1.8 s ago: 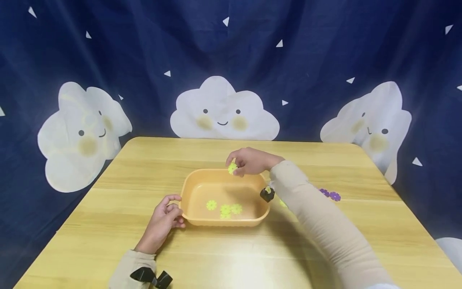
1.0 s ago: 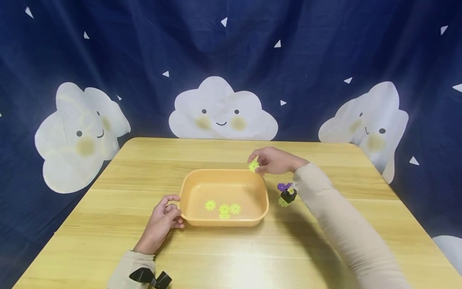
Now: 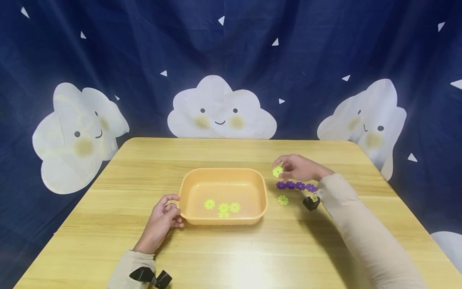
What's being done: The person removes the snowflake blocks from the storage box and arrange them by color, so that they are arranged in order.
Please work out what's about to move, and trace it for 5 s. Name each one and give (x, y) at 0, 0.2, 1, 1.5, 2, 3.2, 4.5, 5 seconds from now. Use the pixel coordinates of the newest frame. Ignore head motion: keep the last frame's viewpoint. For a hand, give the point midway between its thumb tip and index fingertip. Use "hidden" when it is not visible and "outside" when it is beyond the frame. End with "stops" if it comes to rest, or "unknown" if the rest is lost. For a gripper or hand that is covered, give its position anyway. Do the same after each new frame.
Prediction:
yellow snowflake block: (277, 171) (281, 173) (291, 184) (293, 191) (294, 196) (294, 199) stops
right hand: (275, 173) (278, 175) (289, 187) (291, 194) (291, 199) (294, 201) (266, 178) (249, 177)

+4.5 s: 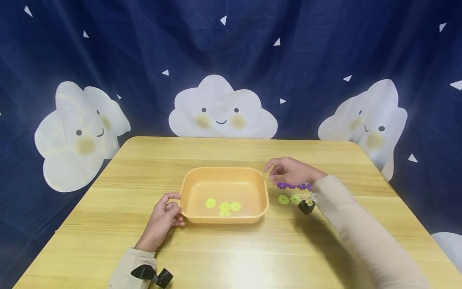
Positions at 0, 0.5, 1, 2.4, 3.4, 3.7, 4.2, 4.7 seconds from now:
yellow snowflake block: (211, 203) (211, 203) (211, 203) (211, 203) (212, 203) (213, 199) (211, 195) (211, 187)
right hand: (267, 177) (250, 176) (238, 181) (209, 204) (209, 206) (211, 203) (207, 197) (209, 187)

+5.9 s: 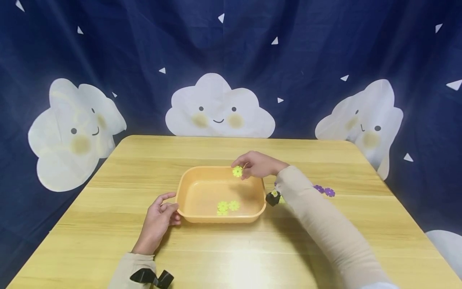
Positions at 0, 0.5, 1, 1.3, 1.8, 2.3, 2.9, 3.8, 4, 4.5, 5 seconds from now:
yellow snowflake block: (238, 172) (255, 169) (274, 172) (283, 174) (294, 182) (300, 191) (304, 199) stops
right hand: (236, 171) (253, 170) (273, 172) (282, 174) (294, 184) (300, 193) (303, 202) (302, 202) (299, 199) (284, 190) (269, 183)

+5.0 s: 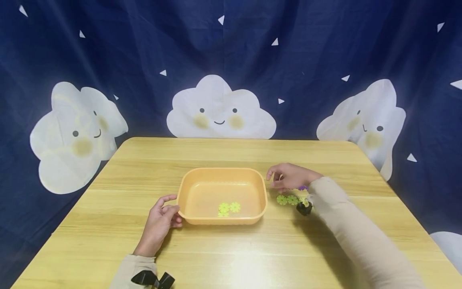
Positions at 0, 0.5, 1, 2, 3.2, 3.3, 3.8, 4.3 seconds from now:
yellow snowflake block: (235, 207) (235, 207) (235, 207) (235, 207) (229, 196) (229, 196) (231, 192) (231, 185)
right hand: (270, 185) (253, 173) (232, 179) (217, 190) (231, 199) (231, 198) (231, 194) (231, 189)

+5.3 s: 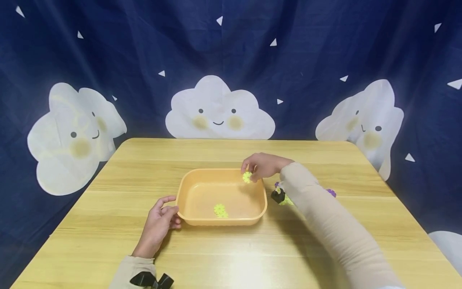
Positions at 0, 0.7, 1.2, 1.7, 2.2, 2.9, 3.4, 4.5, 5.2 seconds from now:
yellow snowflake block: (247, 177) (265, 173) (277, 177) (287, 182) (299, 186) (310, 194) (316, 200) stops
right hand: (247, 178) (265, 175) (276, 178) (287, 184) (299, 189) (309, 197) (314, 203) (306, 196) (275, 176)

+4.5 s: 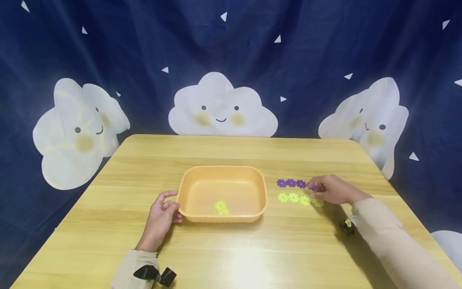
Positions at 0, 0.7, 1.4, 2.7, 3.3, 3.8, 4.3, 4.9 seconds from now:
yellow snowflake block: (220, 206) (220, 206) (220, 206) (218, 195) (217, 189) (216, 182) (228, 173) (255, 165)
yellow snowflake block: (223, 211) (223, 211) (223, 211) (220, 203) (219, 197) stops
right hand: (308, 194) (277, 173) (241, 168) (220, 199) (216, 192) (215, 183) (227, 173) (253, 167)

